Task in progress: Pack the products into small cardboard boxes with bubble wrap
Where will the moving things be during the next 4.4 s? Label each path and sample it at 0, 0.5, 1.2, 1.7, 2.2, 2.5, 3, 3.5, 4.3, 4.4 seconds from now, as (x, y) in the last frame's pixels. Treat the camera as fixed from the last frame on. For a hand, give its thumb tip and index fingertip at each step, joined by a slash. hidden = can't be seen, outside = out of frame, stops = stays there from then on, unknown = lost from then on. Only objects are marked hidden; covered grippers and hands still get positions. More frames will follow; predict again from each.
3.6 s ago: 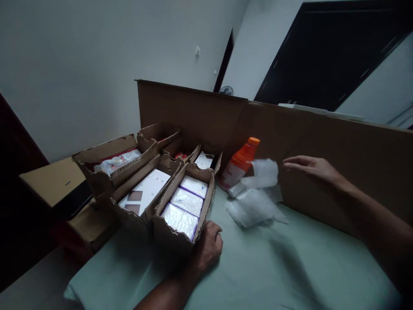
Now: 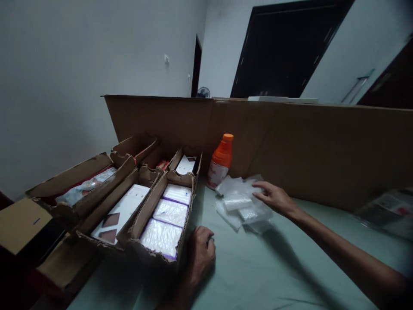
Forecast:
cardboard box with purple-edged tissue packs: (164, 220) (164, 220) (164, 220) (168, 228) (171, 267) (189, 272) (299, 263) (269, 260) (293, 260) (291, 259)
left hand: (208, 242)/(215, 239) (209, 242)/(215, 238) (208, 241)/(215, 238) (219, 287)/(224, 281) outside/(126, 282) (160, 298)/(151, 278) (258, 290)/(234, 264) (239, 284)/(223, 270) (260, 287)/(239, 259) (259, 283)/(239, 257)
right hand: (252, 188)/(252, 187) (162, 162)/(159, 161) (181, 159)/(175, 159) (197, 198)/(191, 198) (337, 307)/(325, 296) outside/(257, 275) (370, 308)/(334, 267) (272, 204)/(267, 200) outside outside

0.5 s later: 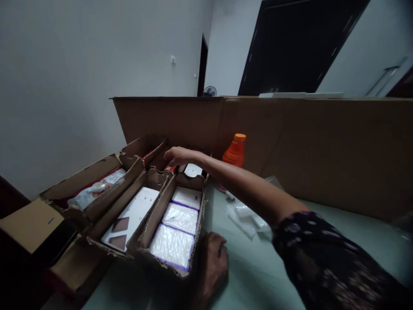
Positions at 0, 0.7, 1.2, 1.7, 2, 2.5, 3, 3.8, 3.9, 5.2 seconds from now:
cardboard box with purple-edged tissue packs: (177, 228) (177, 228) (179, 237) (182, 277) (203, 286) (330, 282) (290, 273) (321, 278) (318, 276) (316, 260)
left hand: (221, 250)/(227, 246) (220, 249)/(227, 246) (234, 303)/(240, 295) outside/(136, 292) outside/(161, 288) outside/(251, 276) (257, 300)/(238, 282) (283, 306)/(256, 271) (282, 302)/(256, 270) outside
right hand: (170, 164)/(167, 164) (190, 162)/(183, 162) (209, 203)/(201, 203) outside outside/(280, 293) outside/(374, 288) (290, 210)/(284, 205) outside outside outside

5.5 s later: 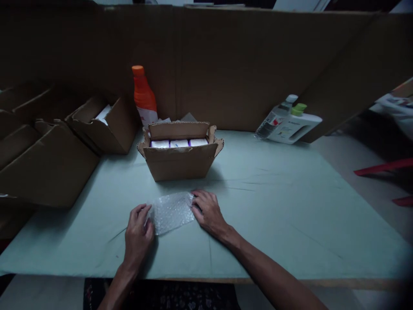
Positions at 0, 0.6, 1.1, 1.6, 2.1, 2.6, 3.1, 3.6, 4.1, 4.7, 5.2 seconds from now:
rectangular bubble wrap sheet: (172, 212) (176, 205) (176, 209) (178, 215) (183, 215) (183, 227) (181, 123) (187, 144) (182, 143) (187, 139) (187, 139)
left hand: (148, 220)/(152, 205) (166, 221)/(172, 210) (152, 219)/(147, 207) (159, 221)/(162, 209) (154, 222)/(158, 219) (155, 224)/(159, 223) (149, 136)/(153, 130) (162, 147)/(156, 154) unknown
right hand: (193, 206)/(191, 205) (178, 220)/(170, 206) (199, 209)/(197, 200) (200, 211)/(195, 203) (206, 207)/(204, 192) (204, 212)/(197, 209) (220, 106)/(211, 107) (208, 128)/(207, 134) (193, 141)/(201, 148) (218, 127)/(213, 133) (215, 126)/(211, 133)

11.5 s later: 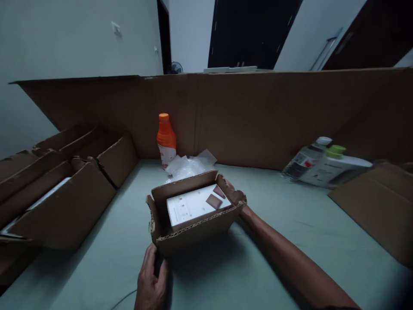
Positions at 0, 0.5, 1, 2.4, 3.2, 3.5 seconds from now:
cardboard box with white product carton: (194, 215) (189, 216) (194, 205) (190, 197) stops
folded bubble wrap sheet: hidden (226, 181) (230, 182) outside outside outside
left hand: (163, 258)/(161, 243) (166, 253)/(157, 233) (171, 228)/(165, 212) outside/(170, 303) outside outside/(123, 304)
right hand: (212, 182)/(214, 183) (230, 197)/(227, 196) (225, 200)/(219, 200) (185, 270)/(177, 261) outside outside

